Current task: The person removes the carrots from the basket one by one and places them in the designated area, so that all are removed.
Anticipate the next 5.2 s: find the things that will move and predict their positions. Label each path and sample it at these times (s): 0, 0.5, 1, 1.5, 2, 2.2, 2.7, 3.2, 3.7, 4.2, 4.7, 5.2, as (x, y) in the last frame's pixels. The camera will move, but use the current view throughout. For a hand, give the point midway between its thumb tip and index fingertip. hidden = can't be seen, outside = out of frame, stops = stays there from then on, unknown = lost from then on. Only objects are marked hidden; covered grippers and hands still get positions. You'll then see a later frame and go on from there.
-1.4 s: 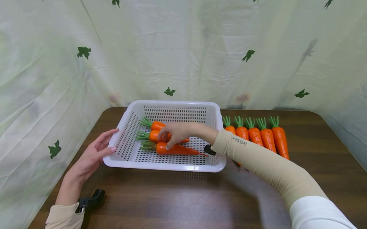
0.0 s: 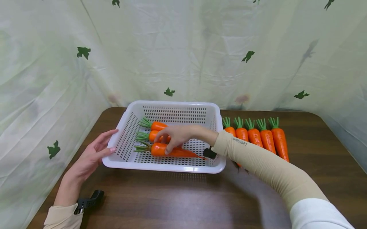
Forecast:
orange carrot with dark green top and long thin root tip: (170, 151) (165, 144) (163, 136) (165, 125) (171, 117) (175, 113) (188, 108) (200, 111) (211, 117) (220, 118) (229, 126) (238, 134)
right hand: (155, 148) (152, 140) (151, 130) (153, 118) (162, 109) (167, 104) (180, 97) (193, 100) (205, 105) (215, 107) (223, 113) (232, 121)

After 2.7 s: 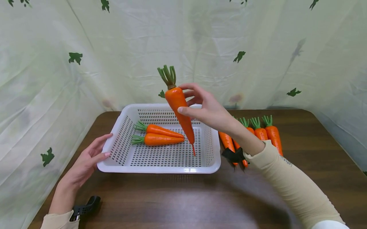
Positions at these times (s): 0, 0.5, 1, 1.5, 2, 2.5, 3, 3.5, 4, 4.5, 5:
orange carrot with dark green top and long thin root tip: (181, 109) (193, 112) (204, 117) (213, 119) (222, 126) (232, 133) (245, 134) (258, 136) (265, 138) (276, 139) (287, 139)
right hand: (173, 99) (186, 102) (198, 106) (208, 107) (216, 113) (226, 121) (239, 122) (251, 124) (260, 126) (271, 128) (281, 128)

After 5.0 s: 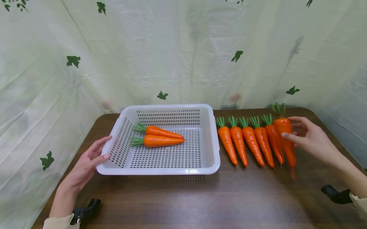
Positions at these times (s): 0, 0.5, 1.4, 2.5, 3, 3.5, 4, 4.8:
right hand: (280, 127) (284, 128) (283, 129) (283, 132) (282, 133) (285, 128) (276, 122) (241, 128)

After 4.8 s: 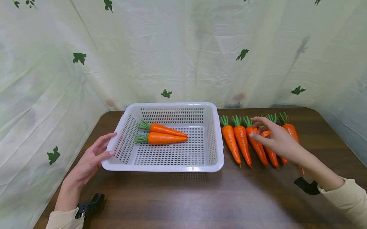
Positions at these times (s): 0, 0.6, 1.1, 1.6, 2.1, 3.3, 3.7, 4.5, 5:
right hand: (244, 127) (224, 130) (203, 127) (184, 116) (167, 114) (147, 121) (150, 126) (153, 129) (152, 127)

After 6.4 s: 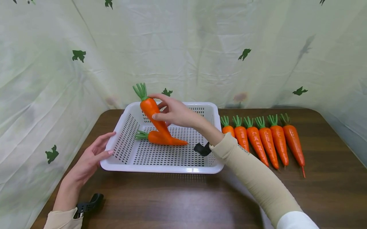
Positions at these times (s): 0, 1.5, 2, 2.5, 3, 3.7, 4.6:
orange carrot with bright green top and blunt tip: (154, 115) (190, 110) (207, 115) (221, 121) (234, 129) (254, 130) (282, 134)
right hand: (146, 107) (183, 98) (201, 104) (215, 110) (229, 117) (249, 120) (278, 125)

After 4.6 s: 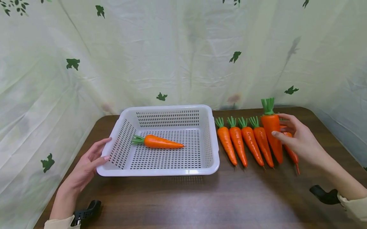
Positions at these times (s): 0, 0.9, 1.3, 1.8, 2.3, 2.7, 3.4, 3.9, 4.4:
orange carrot with bright green top and blunt tip: (273, 132) (294, 133) (302, 133) (302, 137) (301, 140) (301, 140) (305, 148) stops
right hand: (270, 124) (286, 122) (295, 124) (296, 128) (294, 131) (295, 131) (292, 122) (272, 123) (253, 124)

